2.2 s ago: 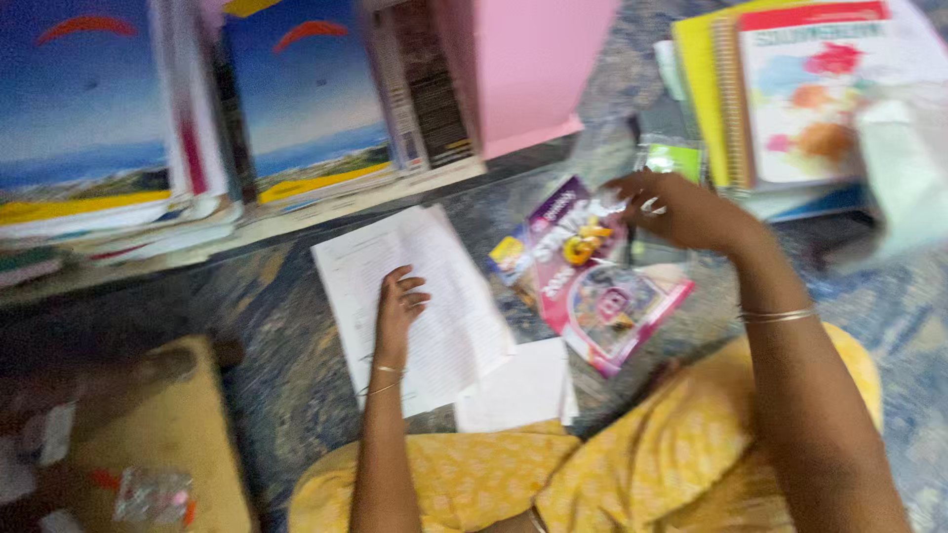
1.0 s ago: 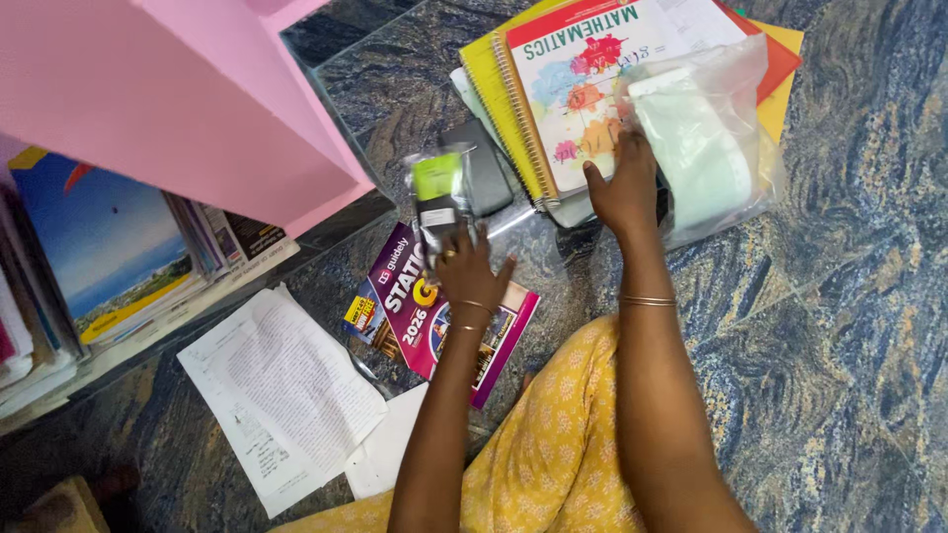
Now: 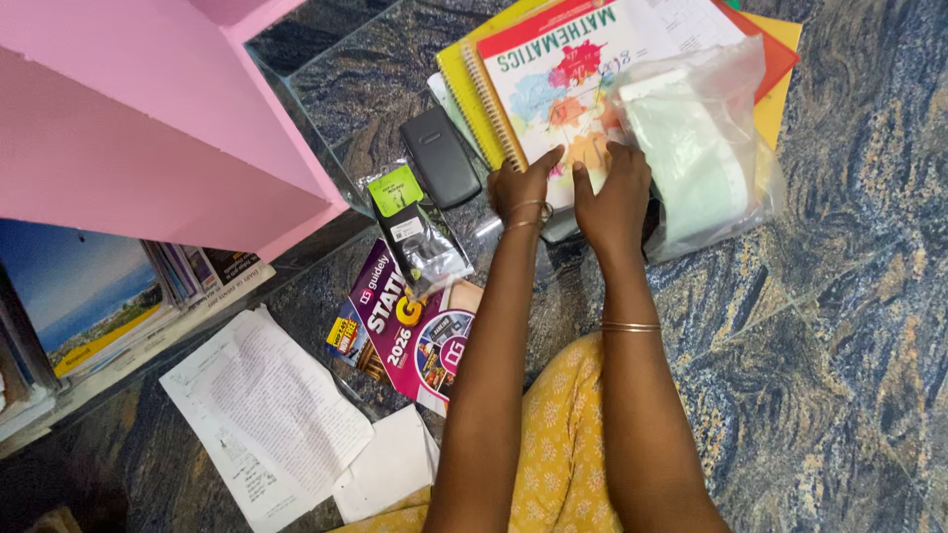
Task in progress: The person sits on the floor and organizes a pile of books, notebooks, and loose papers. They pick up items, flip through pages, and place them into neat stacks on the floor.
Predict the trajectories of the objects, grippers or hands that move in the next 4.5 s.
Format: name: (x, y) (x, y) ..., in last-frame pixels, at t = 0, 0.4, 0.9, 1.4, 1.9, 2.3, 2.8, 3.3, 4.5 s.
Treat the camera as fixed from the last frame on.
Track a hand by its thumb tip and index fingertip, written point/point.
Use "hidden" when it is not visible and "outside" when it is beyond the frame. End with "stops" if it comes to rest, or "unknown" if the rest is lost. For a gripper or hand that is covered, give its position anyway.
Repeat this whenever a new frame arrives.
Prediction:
Mathematics textbook: (560, 98) (558, 110) (475, 315) (311, 455) (336, 408) (319, 435) outside (357, 463) (213, 392)
orange spiral notebook: (492, 104) (480, 109) (399, 322) (130, 520) (185, 495) (160, 532) stops
yellow spiral notebook: (465, 96) (455, 105) (382, 220) (198, 338) (249, 382) (225, 360) stops
clear plastic bag with pale green contents: (696, 151) (697, 158) (674, 182) stops
left hand: (563, 149)/(523, 161) (550, 160)/(517, 162) (464, 405)/(425, 373) outside/(257, 532) (326, 452)/(286, 455) (340, 448)/(309, 439) (221, 510)/(310, 470) (360, 455)/(351, 426) (283, 460)/(267, 451)
right hand: (576, 168)/(608, 145) (577, 167)/(606, 151) (496, 204)/(486, 191) (356, 346)/(352, 318) (370, 351)/(389, 327) (336, 380)/(345, 353) outside (325, 386)/(313, 363) (346, 373)/(355, 345)

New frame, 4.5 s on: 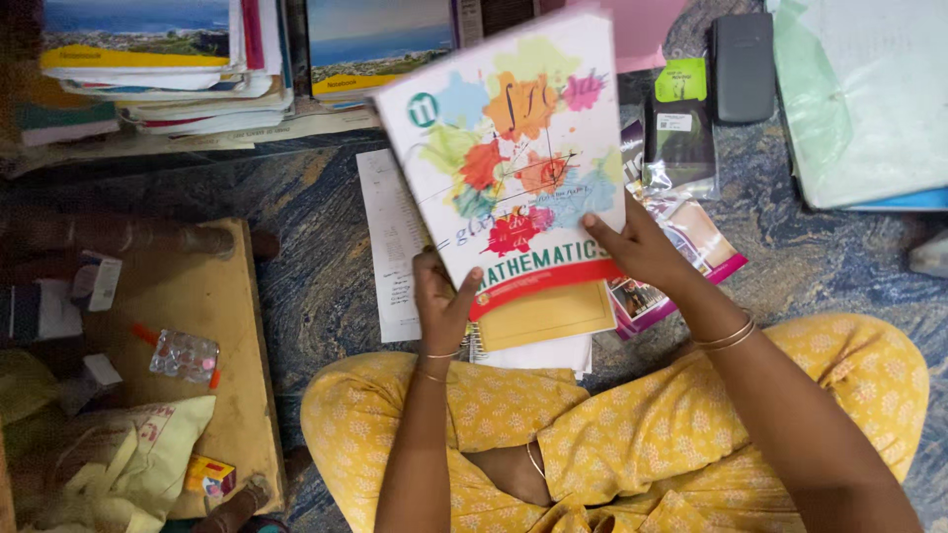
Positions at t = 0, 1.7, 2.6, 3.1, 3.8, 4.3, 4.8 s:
Mathematics textbook: (511, 163) (43, 111) (97, 100) outside stops
orange spiral notebook: (545, 314) (545, 314) (497, 236) (508, 234) (521, 237) (496, 172) (388, 10)
left hand: (475, 272)/(452, 259) (403, 179)/(415, 179) (430, 184)/(435, 189) (429, 203)/(424, 193) (483, 233)/(457, 231) (450, 210)/(441, 183) (368, 209)/(408, 204)
right hand: (587, 221)/(588, 203) (33, 68)/(36, 47) (140, 134)/(134, 104) (219, 190)/(208, 183) (558, 236)/(588, 212) (560, 212)/(556, 190) (475, 66)/(487, 55)

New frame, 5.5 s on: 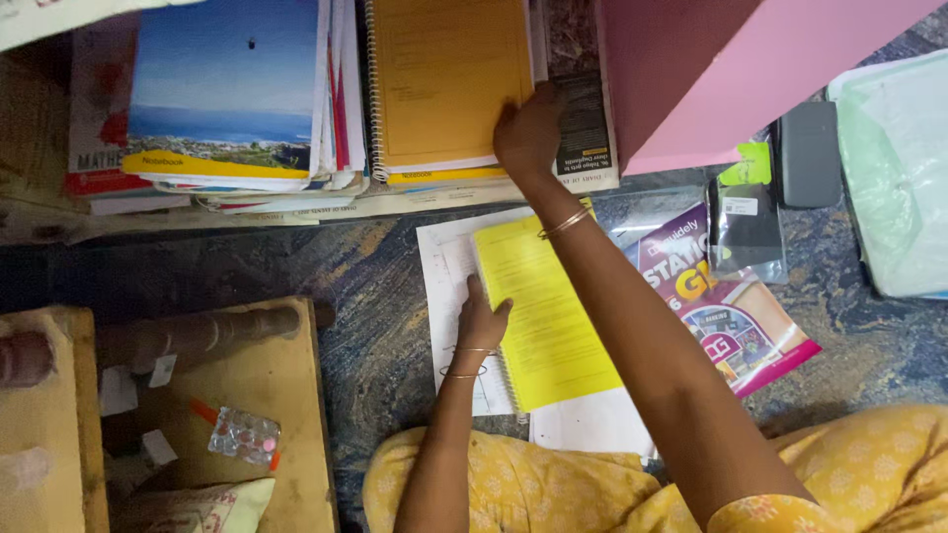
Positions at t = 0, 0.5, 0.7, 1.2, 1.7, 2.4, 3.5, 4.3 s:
orange spiral notebook: (449, 74) (451, 94) (451, 94) hidden hidden hidden hidden hidden
yellow spiral notebook: (548, 314) (515, 276) (503, 175) (448, 90) (437, 76) (535, 103) stops
translucent green plastic folder: (896, 178) (896, 178) (896, 178) (896, 178) (896, 178) (896, 178) outside (845, 293)
blue spiral notebook: outside outside outside outside outside outside (939, 305) (808, 404)
left hand: (512, 299)/(486, 277) (434, 283)/(437, 259) (388, 291)/(435, 261) (408, 266)/(447, 259) (420, 260)/(454, 255) (674, 321)/(676, 308) (933, 256)/(882, 198) (634, 336)/(623, 309)
right hand: (508, 100)/(539, 86) (586, 322)/(586, 299) (583, 243)/(582, 224) (504, 102)/(529, 100) (500, 82)/(540, 49) outside outside (857, 245)/(873, 239)

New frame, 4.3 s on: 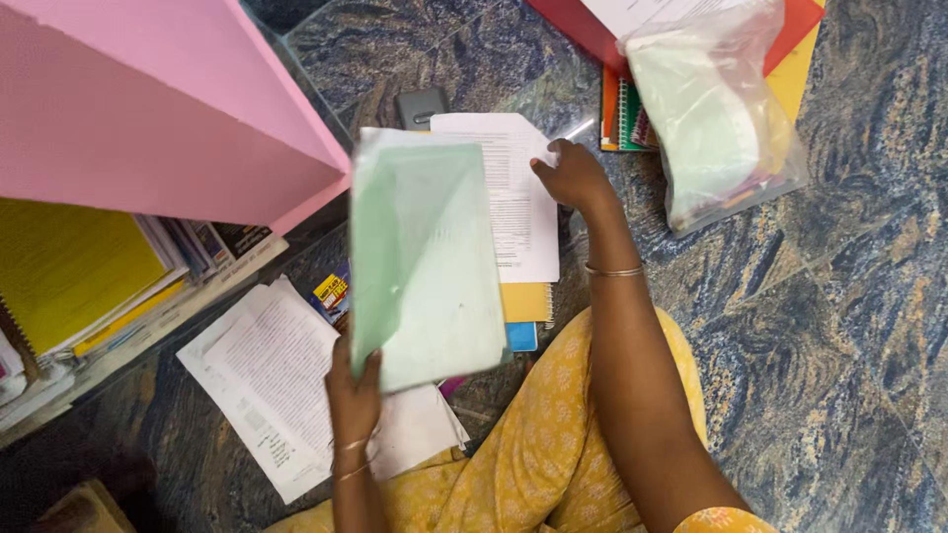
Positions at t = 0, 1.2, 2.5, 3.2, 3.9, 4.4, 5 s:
translucent green plastic folder: (427, 259) (261, 405) stops
white printed sheet: (511, 192) (488, 205) (313, 315) (424, 194) (398, 214) hidden hidden
orange spiral notebook: (524, 301) (468, 252) (484, 228) (490, 232) (476, 255) (450, 225) (429, 243)
blue spiral notebook: (520, 336) (396, 269) stops
left hand: (373, 352)/(360, 333) (478, 246)/(447, 236) (327, 356)/(301, 345) (455, 259)/(411, 232) (436, 263)/(416, 258) (434, 279)/(387, 256) (334, 322)/(386, 273)
right hand: (534, 164)/(557, 147) (488, 185)/(537, 162) (414, 247)/(436, 237) (471, 233)/(483, 231) (501, 244)/(536, 166) (474, 196)/(480, 176) (405, 319)/(377, 294)

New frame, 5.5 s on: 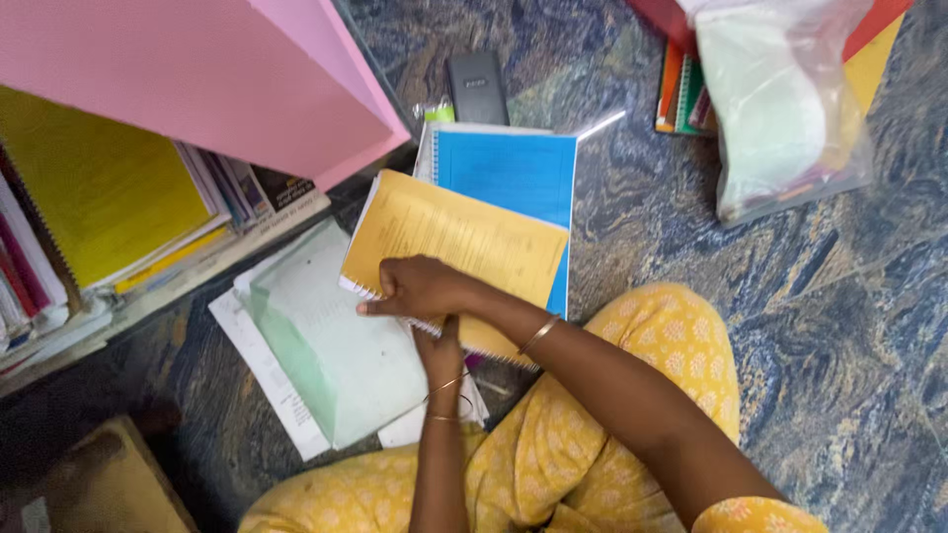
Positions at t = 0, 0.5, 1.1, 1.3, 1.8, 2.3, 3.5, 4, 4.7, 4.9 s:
orange spiral notebook: (459, 259) (499, 236) (527, 237) (496, 278) (210, 270) (161, 192) (156, 183) stops
blue spiral notebook: (507, 185) (507, 185) hidden hidden hidden (209, 239) (177, 241) stops
stapled handwritten papers: (425, 151) (425, 151) (425, 151) (425, 151) (425, 151) (425, 151) (496, 243) (465, 243) (528, 231) (531, 230)
left hand: (454, 313)/(437, 297) (462, 255)/(454, 230) (491, 236)/(465, 208) (449, 310)/(440, 286) (148, 308)/(120, 286) (228, 251)/(174, 212) (434, 273)/(433, 259) (438, 339)/(443, 310) (469, 244)/(433, 213) (467, 245)/(445, 219)
right hand: (373, 306)/(400, 287) (525, 150)/(563, 116) (548, 188)/(599, 146) (540, 230)/(538, 185) (253, 243)/(253, 221) (232, 233)/(216, 173) (594, 131)/(609, 131) (580, 137)/(594, 132) (579, 144)/(591, 139) (577, 145)/(590, 138)

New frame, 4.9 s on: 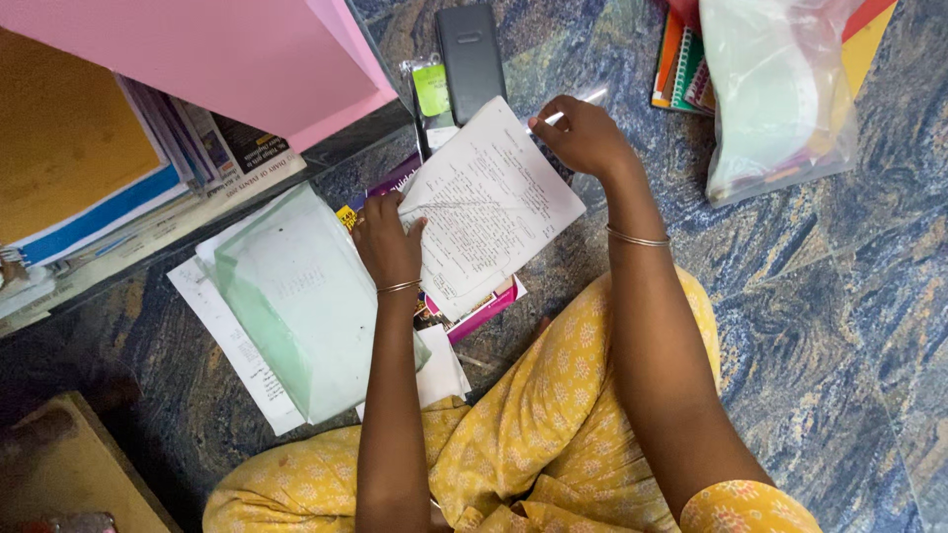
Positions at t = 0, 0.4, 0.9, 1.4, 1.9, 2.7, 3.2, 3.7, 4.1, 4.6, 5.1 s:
clear plastic bag with pale green contents: (779, 92) (779, 92) (779, 92) (779, 92) (779, 92) (779, 92) (812, 96) (860, 102) (771, 136) stops
stapled handwritten papers: (486, 207) (488, 205) (477, 205) (491, 207) (509, 229) (560, 251) (573, 236) stops
stack of notebooks with red folder: (681, 44) (681, 44) (681, 44) (681, 44) (681, 44) (681, 44) (703, 23) (722, 24) (639, 70) (431, 247) (420, 263)
left hand: (423, 224)/(399, 197) (415, 220)/(416, 214) (510, 315)/(518, 304) (434, 228)/(386, 198) (457, 254)/(459, 253) (484, 244)/(472, 226) (678, 115)/(648, 81) (721, 105)/(659, 93) (603, 125)/(574, 99) (390, 358)/(354, 364) (374, 320)/(346, 296)
right hand: (534, 122)/(548, 116) (529, 124)/(545, 119) (523, 129)/(547, 131) (541, 89)/(556, 102) (538, 101)/(553, 112) (630, 100)/(640, 95) (689, 102)/(760, 64) (717, 88)/(783, 71) (666, 80)/(696, 69) (507, 165)/(521, 139) (390, 325)/(355, 294)

